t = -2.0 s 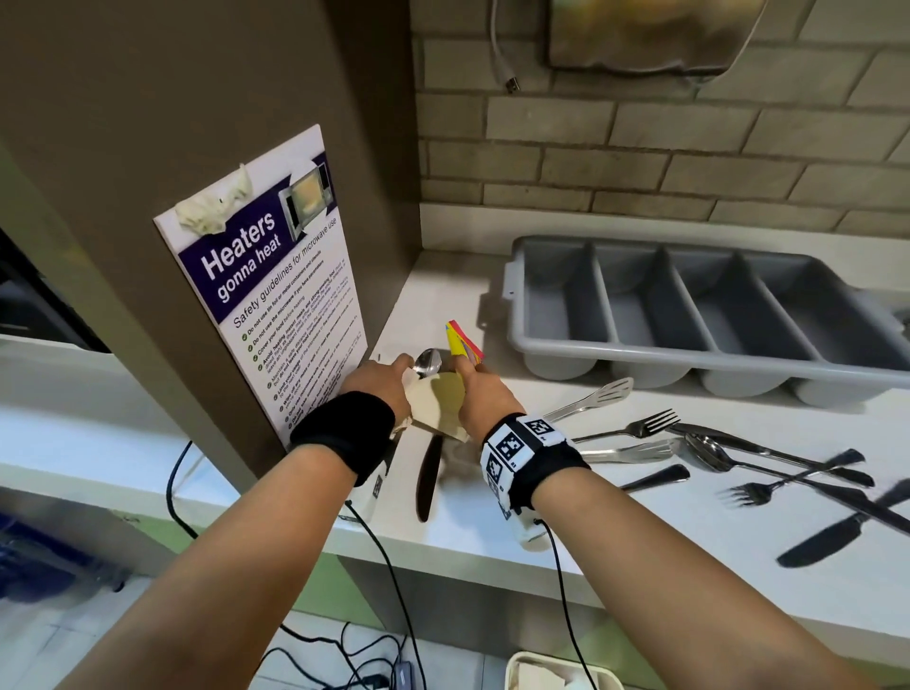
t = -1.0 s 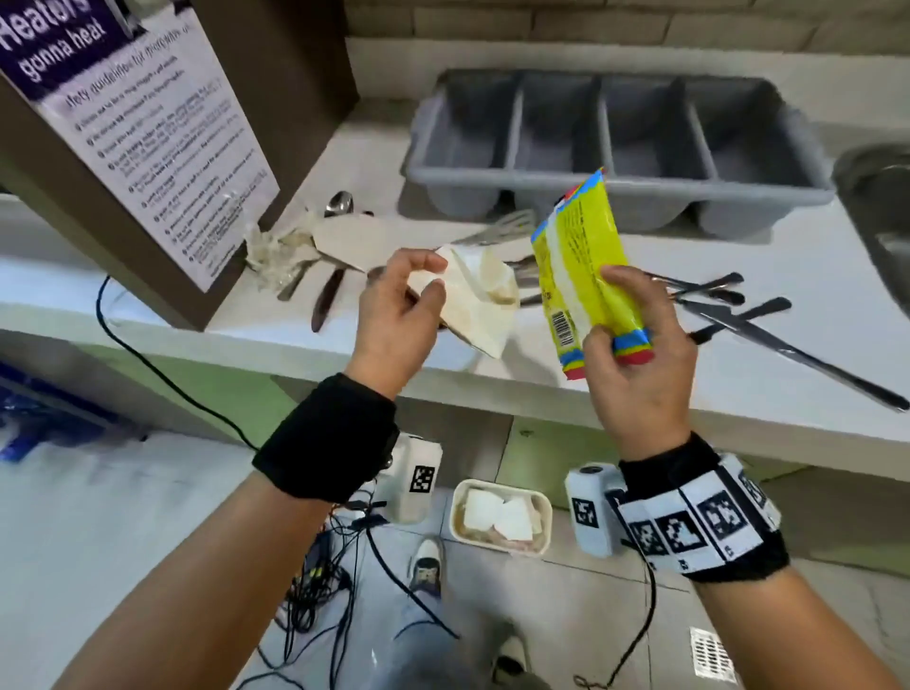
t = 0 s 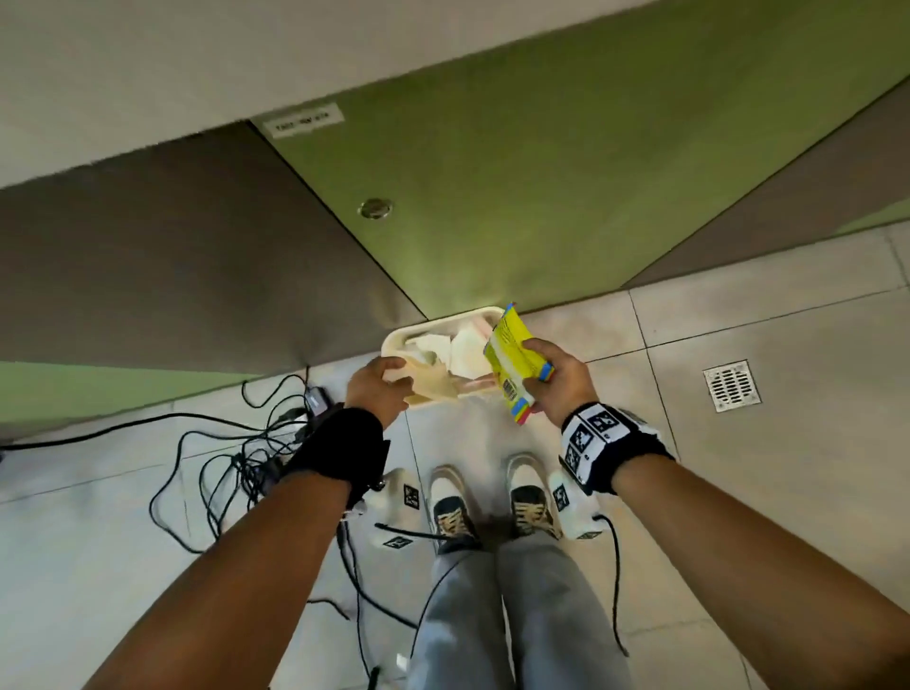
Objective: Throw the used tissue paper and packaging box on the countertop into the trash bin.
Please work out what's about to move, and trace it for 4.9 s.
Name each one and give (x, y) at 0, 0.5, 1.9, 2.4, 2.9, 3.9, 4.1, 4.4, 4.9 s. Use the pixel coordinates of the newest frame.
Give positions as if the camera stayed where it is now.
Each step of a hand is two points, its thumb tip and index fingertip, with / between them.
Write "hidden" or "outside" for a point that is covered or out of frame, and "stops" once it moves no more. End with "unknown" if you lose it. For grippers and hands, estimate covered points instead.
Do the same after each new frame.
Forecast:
yellow packaging packet: (515, 361) (471, 366) (465, 374) stops
creased cream tissue: (427, 377) (429, 361) (416, 359) stops
right hand: (529, 385)/(516, 349) (476, 389)/(477, 352) (348, 423)/(300, 325) unknown

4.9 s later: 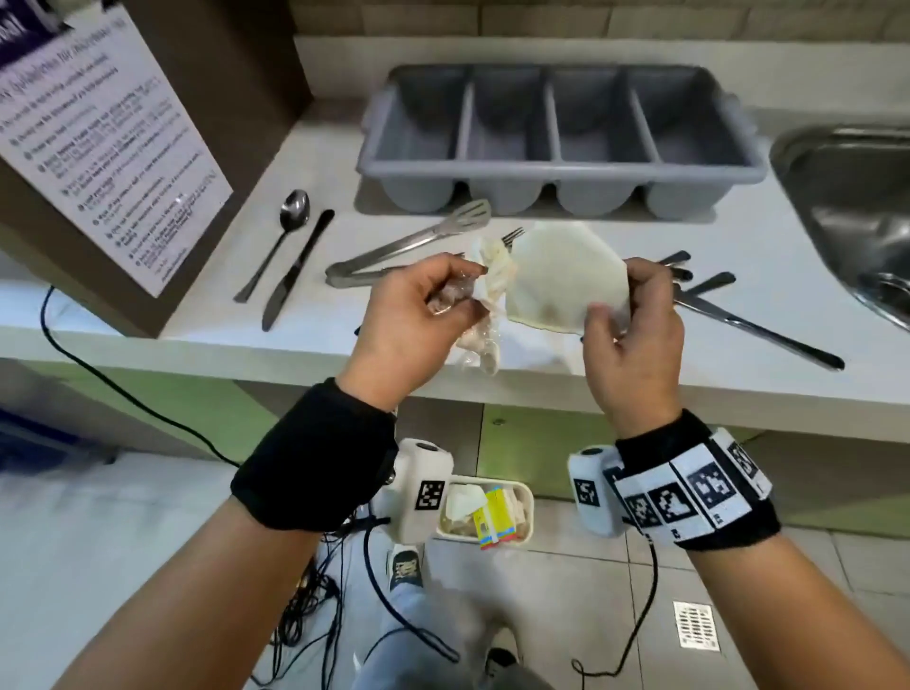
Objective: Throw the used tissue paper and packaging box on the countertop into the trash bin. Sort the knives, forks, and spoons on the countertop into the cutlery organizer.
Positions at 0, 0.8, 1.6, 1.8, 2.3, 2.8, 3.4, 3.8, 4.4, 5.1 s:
crumpled tissue: (483, 302) (485, 502) (468, 500) (468, 498) (461, 499) stops
flat white tissue: (564, 279) (549, 516) (503, 508) (497, 503) stops
steel table knife: (420, 311) (420, 311) (420, 311) (420, 311) (420, 311) (420, 311) (420, 311) (420, 311) (447, 294) (433, 303)
steel table knife: (761, 331) (761, 331) (761, 331) (761, 331) (761, 331) (761, 331) (761, 331) (761, 331) (761, 331) (692, 321)
left hand: (480, 304)/(488, 278) (486, 509)/(477, 502) (459, 500)/(451, 493) (466, 498)/(459, 498) (461, 497)/(444, 492) (500, 516)/(499, 510) (567, 448)/(573, 432) (502, 318)/(504, 311) (420, 320)/(425, 303) (399, 321)/(411, 309)
right hand: (598, 302)/(609, 273) (566, 542)/(560, 517) (513, 525)/(513, 502) (506, 519)/(507, 501) (513, 540)/(513, 517) (533, 544)/(528, 525) (571, 476)/(562, 447) (627, 384)/(614, 360) (751, 329)/(742, 314) (736, 339)/(723, 327)

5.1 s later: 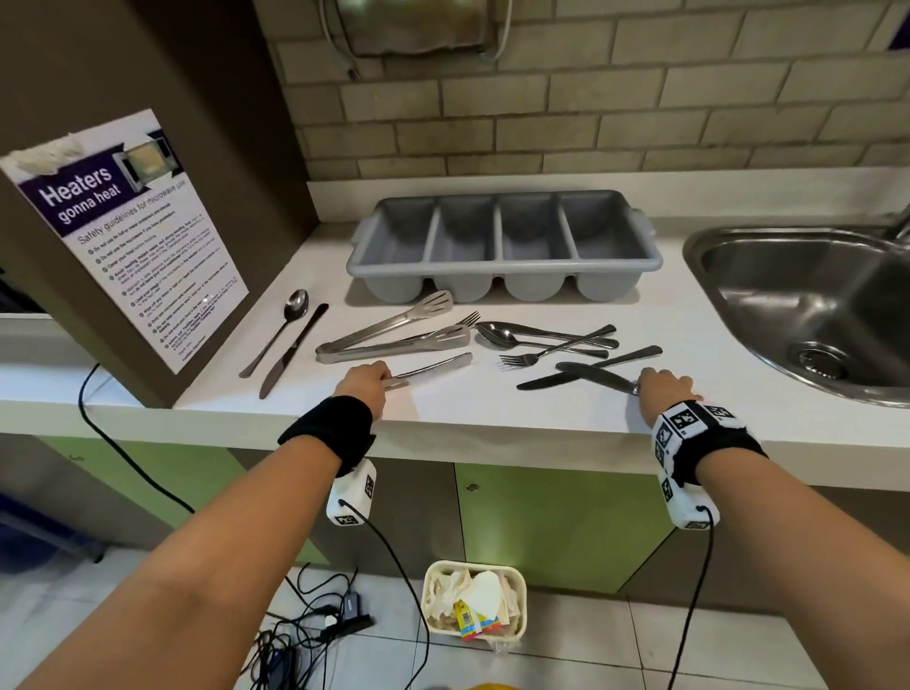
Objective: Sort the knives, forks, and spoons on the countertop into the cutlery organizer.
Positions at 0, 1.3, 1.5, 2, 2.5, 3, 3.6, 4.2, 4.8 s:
steel table knife: (405, 376) (405, 261) (389, 226) (387, 226) (398, 231) (411, 237) hidden hidden hidden
steel table knife: (626, 384) (393, 237) (378, 221) (383, 220) (398, 228) (416, 238) hidden hidden hidden
steel table knife: (591, 367) (591, 367) (591, 367) (591, 367) (591, 367) (591, 367) (597, 382) (594, 365) (536, 251)
small steel fork: (557, 347) (557, 347) (557, 347) (557, 347) (557, 347) (557, 347) (566, 348) (554, 301) (454, 226)
left hand: (373, 389)/(385, 380) (400, 270)/(416, 261) (389, 244)/(397, 244) (389, 231)/(395, 231) (403, 219)/(416, 223) (518, 339)/(527, 339) (528, 361)/(536, 356) (517, 313)/(528, 324) (432, 251)/(442, 235)
right hand: (655, 394)/(649, 386) (399, 271)/(411, 264) (413, 262)/(426, 262) (479, 308)/(484, 304) (569, 429)/(544, 397) (602, 381)/(587, 368) (611, 377)/(597, 377) (613, 361)/(596, 366) (561, 305)/(534, 283)

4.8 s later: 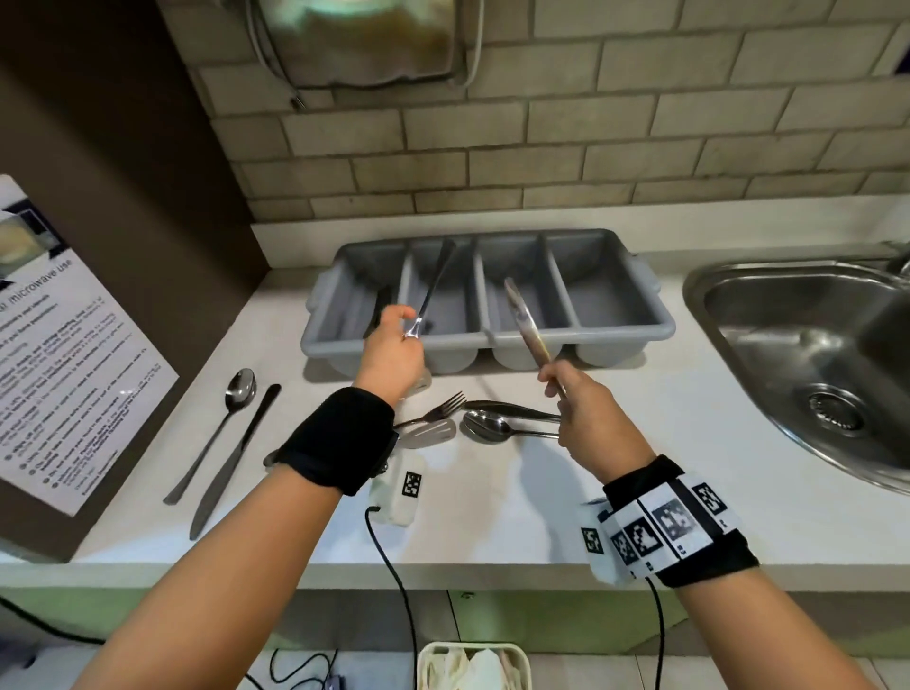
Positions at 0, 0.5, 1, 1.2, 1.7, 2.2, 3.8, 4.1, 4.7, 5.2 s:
steel table knife: (536, 341) (489, 303) (426, 308) (409, 310) (378, 312) (378, 312) hidden hidden hidden hidden
small steel fork: (429, 292) (436, 320) (441, 311) stops
large steel fork: (419, 418) (419, 418) (419, 418) (419, 418) (419, 418) (419, 418) (472, 296) (502, 280) (513, 308) (513, 308)
steel tablespoon: (519, 432) (519, 432) (519, 432) (519, 432) (519, 432) (519, 432) (529, 377) (583, 314) (583, 282) hidden
left hand: (404, 337)/(416, 313) (437, 297)/(434, 302) unknown
right hand: (571, 409)/(535, 380) (529, 364)/(490, 333) unknown

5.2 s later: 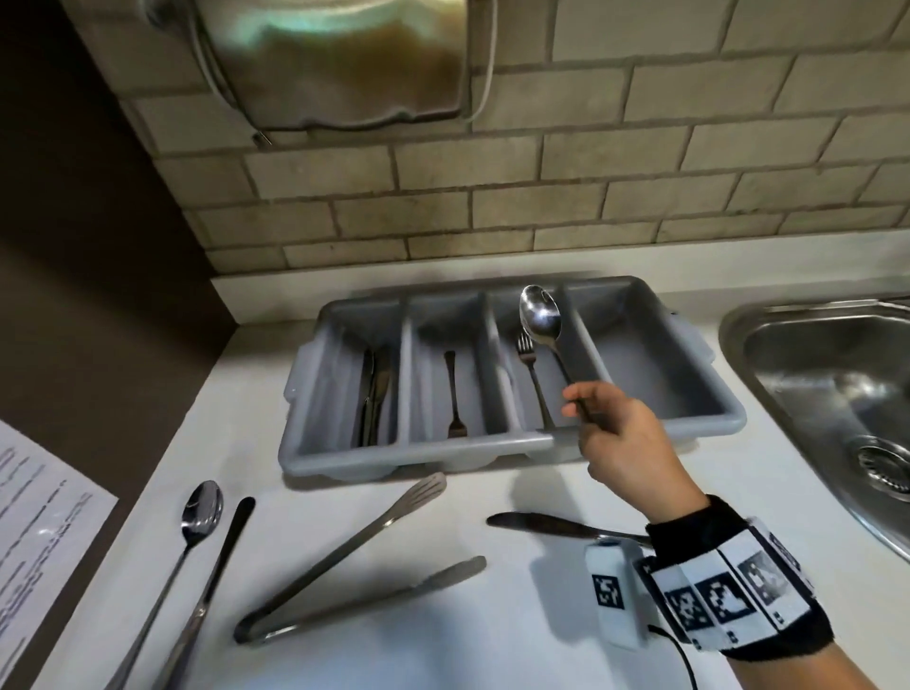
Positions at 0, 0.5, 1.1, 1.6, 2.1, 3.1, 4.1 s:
steel table knife: (576, 531) (576, 531) (576, 531) (576, 531) (576, 531) (598, 556) (545, 500)

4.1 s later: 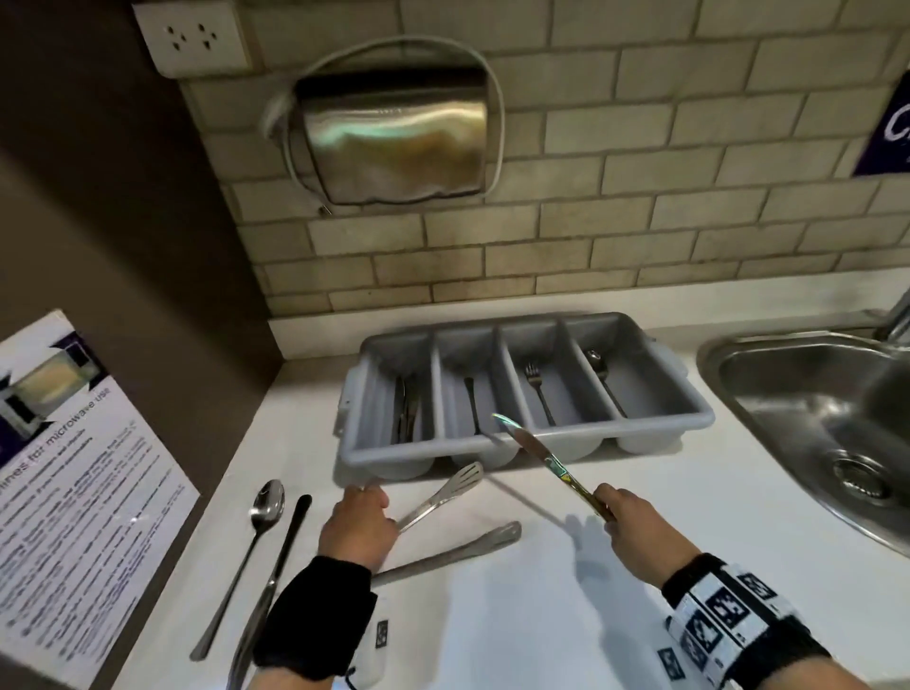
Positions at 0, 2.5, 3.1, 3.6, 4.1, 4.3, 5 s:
steel table knife: (557, 468) hidden (406, 410) stops
large steel fork: (540, 394) (540, 394) (540, 394) (540, 394) (516, 398) (506, 400) (463, 407)

